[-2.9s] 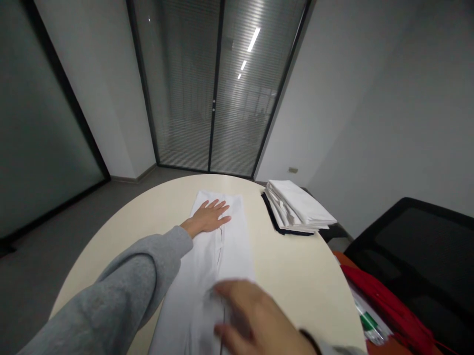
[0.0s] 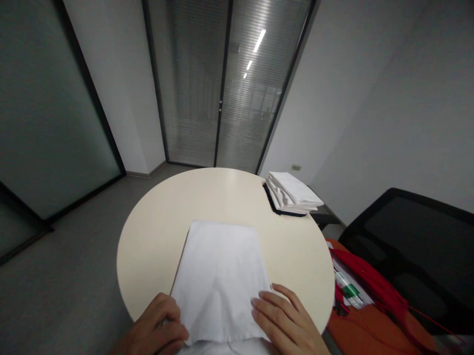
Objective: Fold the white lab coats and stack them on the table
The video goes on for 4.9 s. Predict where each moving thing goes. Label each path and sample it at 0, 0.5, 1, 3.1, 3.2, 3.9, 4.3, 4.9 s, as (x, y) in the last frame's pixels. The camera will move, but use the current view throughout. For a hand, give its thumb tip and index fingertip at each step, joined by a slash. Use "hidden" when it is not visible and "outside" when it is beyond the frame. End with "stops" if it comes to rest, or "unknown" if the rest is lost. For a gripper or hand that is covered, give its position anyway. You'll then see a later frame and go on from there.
white lab coat: (221, 284) (222, 288) hidden (197, 242) (199, 241) (216, 268) (226, 275) (224, 245)
right hand: (267, 332)/(255, 315) (264, 343)/(253, 342) unknown

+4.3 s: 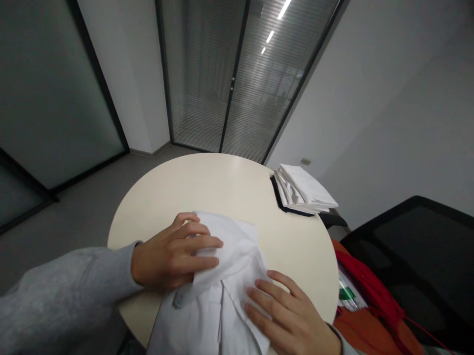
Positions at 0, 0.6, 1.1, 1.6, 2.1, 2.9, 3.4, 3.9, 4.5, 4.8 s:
white lab coat: (222, 286) (223, 245) (219, 228) (220, 221) (221, 222) (220, 225) (217, 226) (225, 234) (223, 244) (222, 244)
left hand: (199, 263)/(220, 266) (216, 156)/(219, 153) (221, 174)/(226, 162) (236, 180)/(233, 179) (242, 179)/(240, 175) (241, 175)/(238, 169) (235, 173)/(237, 166) (217, 244)/(216, 229) (200, 224)/(207, 207) (212, 237)/(225, 233)
right hand: (264, 325)/(244, 309) (267, 159)/(263, 158) (230, 195)/(235, 185) (235, 197)/(241, 183) (229, 198)/(236, 186) (232, 202)/(234, 193) (229, 203)/(227, 199) (236, 200)/(231, 197) (222, 210)/(220, 206) (223, 210)/(216, 208)

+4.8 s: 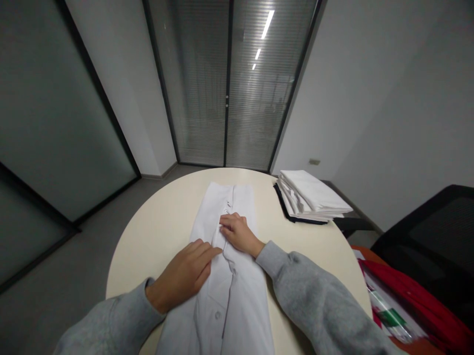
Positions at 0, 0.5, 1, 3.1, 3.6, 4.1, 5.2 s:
white lab coat: (222, 268) (222, 269) (222, 269) (229, 249) (223, 270) (216, 320) (216, 326)
left hand: (208, 262)/(222, 255) (214, 269)/(223, 258) (213, 280)/(218, 244) (220, 189)/(212, 188) (204, 186)/(204, 177) (152, 337)/(168, 330) outside
right hand: (221, 228)/(215, 227) (218, 230)/(211, 215) (213, 237)/(205, 222) (250, 187)/(251, 186) (259, 199)/(255, 200) outside/(254, 331) outside

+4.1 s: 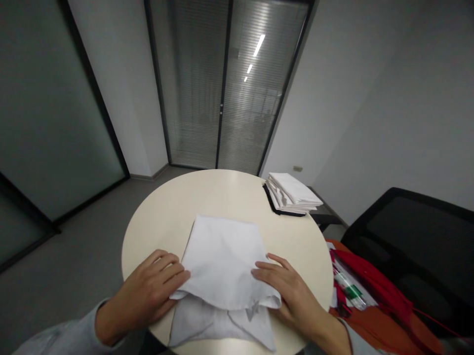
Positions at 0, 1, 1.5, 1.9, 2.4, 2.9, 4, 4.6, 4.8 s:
white lab coat: (224, 274) (224, 279) (220, 280) (221, 281) (209, 273) (205, 280) (188, 245) (201, 257) (211, 262)
left hand: (178, 284)/(191, 279) (197, 326)/(200, 331) (223, 255)/(227, 229) (225, 264)/(230, 236) (198, 223)/(197, 219) (203, 220)/(202, 213) (195, 251)/(212, 235) (178, 226)/(184, 245) (194, 208)/(195, 229)
right hand: (273, 292)/(252, 277) (265, 321)/(256, 319) (248, 335)/(245, 331) (236, 280)/(228, 255) (216, 248)/(218, 227) (215, 248)/(217, 227) (222, 230)/(214, 220) (244, 220)/(248, 214) (254, 226)/(257, 225)

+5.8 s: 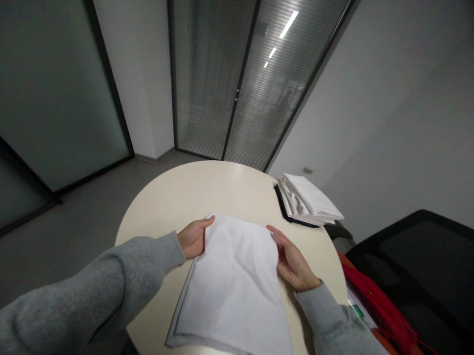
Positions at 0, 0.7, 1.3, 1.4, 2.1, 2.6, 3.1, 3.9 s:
left hand: (218, 219)/(230, 223) (220, 225)/(226, 225) (220, 223)/(220, 230) (219, 228)/(210, 237) (209, 269)/(213, 246) (194, 301)/(188, 252) (214, 250)/(217, 232) (240, 235)/(240, 222)
right hand: (271, 233)/(269, 226) (262, 237)/(259, 223) (264, 238)/(262, 229) (263, 239)/(262, 230) (265, 238)/(266, 227) (280, 289)/(279, 260) (281, 279)/(282, 257) (241, 245)/(242, 224)

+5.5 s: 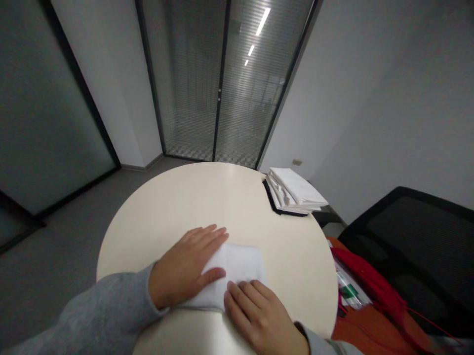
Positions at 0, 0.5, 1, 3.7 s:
white lab coat: (222, 276) (222, 276) (218, 286) (155, 175)
left hand: (217, 268)/(221, 242) (210, 291)/(222, 255) (191, 257)/(195, 230) (147, 153)/(137, 142)
right hand: (234, 315)/(224, 300) (217, 283)/(218, 248) (214, 272)/(216, 253) (206, 189)/(207, 191)

